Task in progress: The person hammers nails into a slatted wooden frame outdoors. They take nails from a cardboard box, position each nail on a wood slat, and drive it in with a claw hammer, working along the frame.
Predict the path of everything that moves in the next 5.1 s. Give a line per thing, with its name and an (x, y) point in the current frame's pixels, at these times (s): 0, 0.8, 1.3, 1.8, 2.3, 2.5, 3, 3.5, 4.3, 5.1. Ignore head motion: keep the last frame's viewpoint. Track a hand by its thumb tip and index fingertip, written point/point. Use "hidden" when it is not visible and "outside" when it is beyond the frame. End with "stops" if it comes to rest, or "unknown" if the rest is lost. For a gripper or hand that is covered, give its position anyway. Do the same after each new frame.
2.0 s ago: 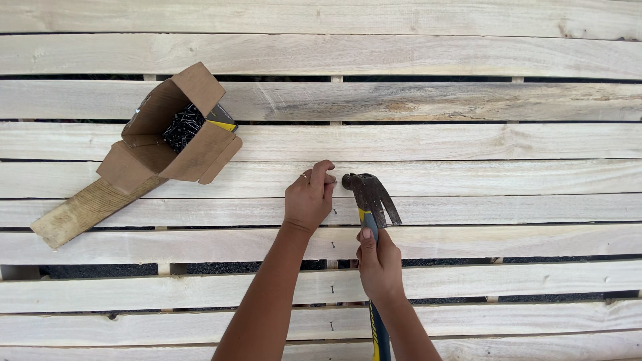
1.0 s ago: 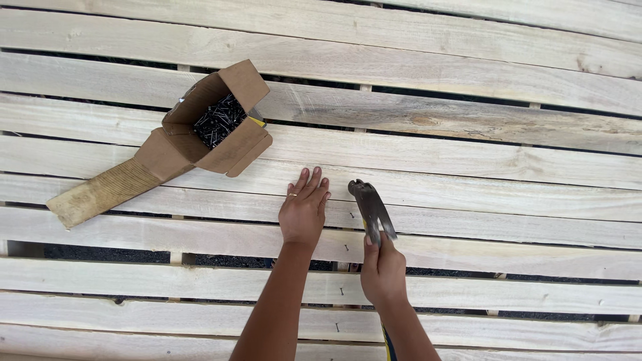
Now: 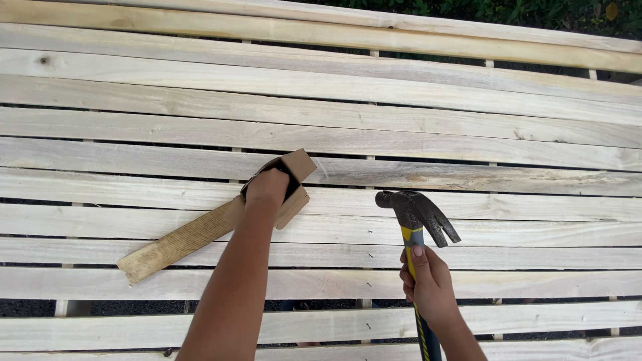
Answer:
claw hammer with yellow and gray handle: (414, 246) (422, 197) (396, 190) (393, 194) (394, 188) (394, 189) (408, 213) (408, 211) (399, 216) (392, 235)
small metal nail: hidden (279, 169) (339, 191) (325, 198) (338, 199) (343, 200) (358, 206) stops
left hand: (275, 187)/(279, 186) (281, 171)/(276, 164) (340, 191)/(339, 189) (327, 198)/(326, 196) (333, 201)/(334, 196) (343, 202)/(342, 196) (357, 206)/(355, 206) stops
right hand: (417, 243)/(402, 266) (421, 192)/(417, 214) (398, 188)/(393, 208) (397, 191)/(389, 212) (398, 185)/(391, 207) (396, 185)/(392, 206) (409, 215)/(405, 232) (410, 212)/(405, 230) (398, 220)/(396, 234) (393, 242)/(394, 248)

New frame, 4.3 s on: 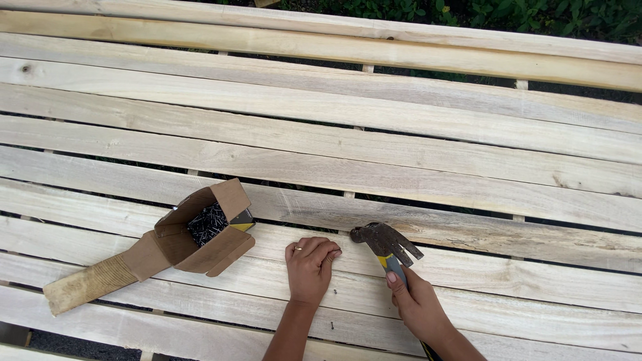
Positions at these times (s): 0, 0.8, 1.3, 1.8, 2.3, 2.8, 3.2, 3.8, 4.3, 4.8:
claw hammer with yellow and gray handle: (393, 268) (382, 290) (395, 287) (392, 265) (371, 237) (378, 244) (380, 246) (381, 249) (390, 227) (392, 239)
left hand: (338, 250)/(336, 251) (339, 253)/(338, 252) (322, 252)/(325, 231) (304, 246)/(312, 232) (228, 202)/(231, 199) (229, 206)/(231, 203) (226, 207)/(231, 203) (213, 213)/(218, 209) (349, 267)/(346, 264) (347, 248)/(345, 246)
right hand: (390, 274)/(388, 290) (379, 301)/(384, 306) (384, 296)/(391, 308) (390, 276)/(394, 282) (370, 243)/(374, 264) (376, 249)/(377, 270) (379, 253)/(380, 274) (379, 256)/(381, 275) (365, 247)/(374, 243) (370, 258)/(379, 256)

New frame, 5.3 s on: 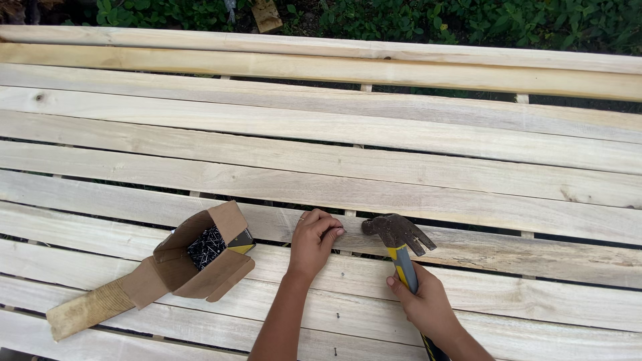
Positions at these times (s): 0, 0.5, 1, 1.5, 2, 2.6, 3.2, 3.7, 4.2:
claw hammer with yellow and gray handle: (403, 264) (396, 277) (398, 276) (393, 274) (399, 279) (404, 273) (364, 250) (335, 244) (351, 224)
small metal nail: (343, 230) (343, 233) (345, 235) (349, 236) (350, 245) stops
left hand: (343, 228)/(340, 227) (343, 231)/(340, 232) (346, 234)/(343, 233) (349, 237)/(345, 234) (332, 236)/(331, 221) (329, 224)/(328, 210) (232, 242)/(228, 237) (244, 232)/(248, 235) (271, 249)/(271, 247)
right hand: (387, 277)/(394, 282) (381, 290)/(391, 295) (384, 289)/(393, 291) (395, 282)/(388, 296) (395, 282)/(390, 292) (395, 273)/(392, 287) (365, 250)/(364, 278) (333, 246)/(354, 279) (327, 257)/(347, 246)

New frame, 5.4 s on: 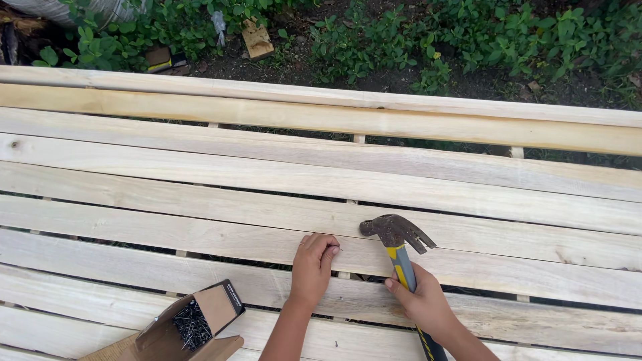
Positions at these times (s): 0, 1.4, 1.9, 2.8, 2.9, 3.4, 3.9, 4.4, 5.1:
claw hammer with yellow and gray handle: (401, 264) (400, 287) (402, 294) (353, 263) (340, 272) (327, 277) (345, 274) (371, 259) (404, 239)
small metal nail: hidden hidden hidden hidden hidden hidden hidden (216, 283) (346, 217)
left hand: (335, 247)/(334, 246) (347, 251)/(345, 250) (336, 249)/(330, 238) (203, 293)/(206, 290) (222, 303)/(218, 296) (207, 285)/(207, 285) (208, 299)/(203, 294) (215, 294)/(215, 282) (347, 219)/(342, 219)
right hand: (386, 280)/(393, 284) (395, 295)/(396, 304) (392, 297)/(394, 291) (350, 271)/(358, 291) (336, 279)/(347, 298) (325, 287)/(332, 305) (341, 280)/(346, 299) (370, 266)/(370, 284) (403, 242)/(397, 264)

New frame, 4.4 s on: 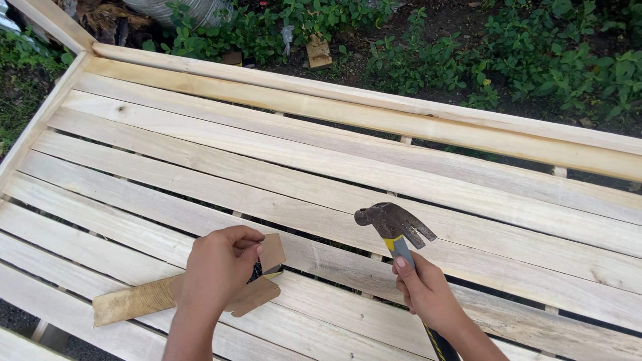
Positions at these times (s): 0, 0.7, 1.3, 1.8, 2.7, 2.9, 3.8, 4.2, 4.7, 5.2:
claw hammer with yellow and gray handle: (400, 251) (434, 240) (429, 244) (428, 245) (415, 250) (414, 250) (356, 251) (364, 256) (371, 242) (409, 246)
small metal nail: (260, 244) (379, 213) (379, 216) (382, 217) hidden hidden hidden hidden hidden hidden
small metal nail: hidden hidden hidden hidden hidden hidden hidden hidden (344, 271) (384, 272)
left hand: (258, 252)/(259, 243) (379, 215)/(375, 215) (379, 216)/(375, 216) (383, 221)/(378, 220) (356, 218)/(360, 200) (355, 220)/(360, 201) (253, 266)/(248, 259) (242, 260)/(244, 259) (347, 277)/(342, 281) (383, 275)/(385, 275)
right hand: (399, 255)/(395, 275) (431, 244)/(422, 265) (426, 249)/(420, 270) (422, 250)/(418, 269) (408, 258)/(412, 277) (410, 258)/(414, 275) (356, 257)/(360, 277) (362, 261)/(365, 280) (347, 266)/(358, 260) (389, 273)/(397, 264)

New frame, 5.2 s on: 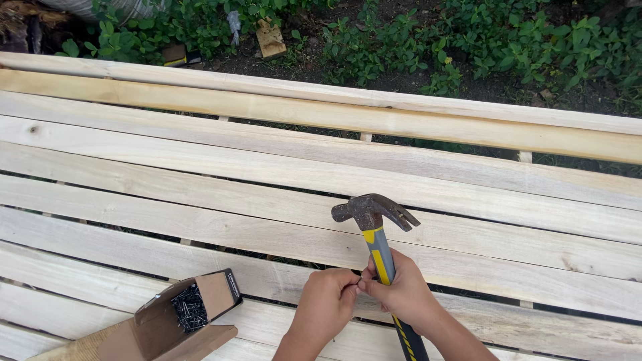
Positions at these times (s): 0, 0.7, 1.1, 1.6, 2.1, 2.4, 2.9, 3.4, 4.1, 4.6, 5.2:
claw hammer with yellow and gray handle: (380, 253) (398, 247) (463, 208) (470, 215) (470, 215) (470, 215) (470, 215) (467, 219) (420, 216) (409, 218) (404, 218)
small metal nail: (358, 283) (370, 278) (323, 201) (340, 196) (357, 191) (357, 191) (353, 194) (356, 189) stops
left hand: (356, 287)/(358, 286) (368, 278)/(368, 281) (320, 201)/(324, 202) (334, 189)/(334, 177) (355, 193)/(354, 193) (354, 196)/(354, 191) (352, 193)/(348, 182) (355, 189)/(351, 190) (356, 187)/(352, 188) (359, 189)/(355, 188) (358, 197)/(353, 182)
right hand: (363, 283)/(370, 272) (378, 268)/(384, 260) (458, 212)/(474, 201) (366, 194)/(370, 171) (365, 202)/(365, 182) (358, 194)/(361, 190) (379, 193)/(378, 181) (451, 224)/(477, 218) (420, 220)/(415, 234) (407, 222)/(402, 242) (398, 223)/(400, 237)

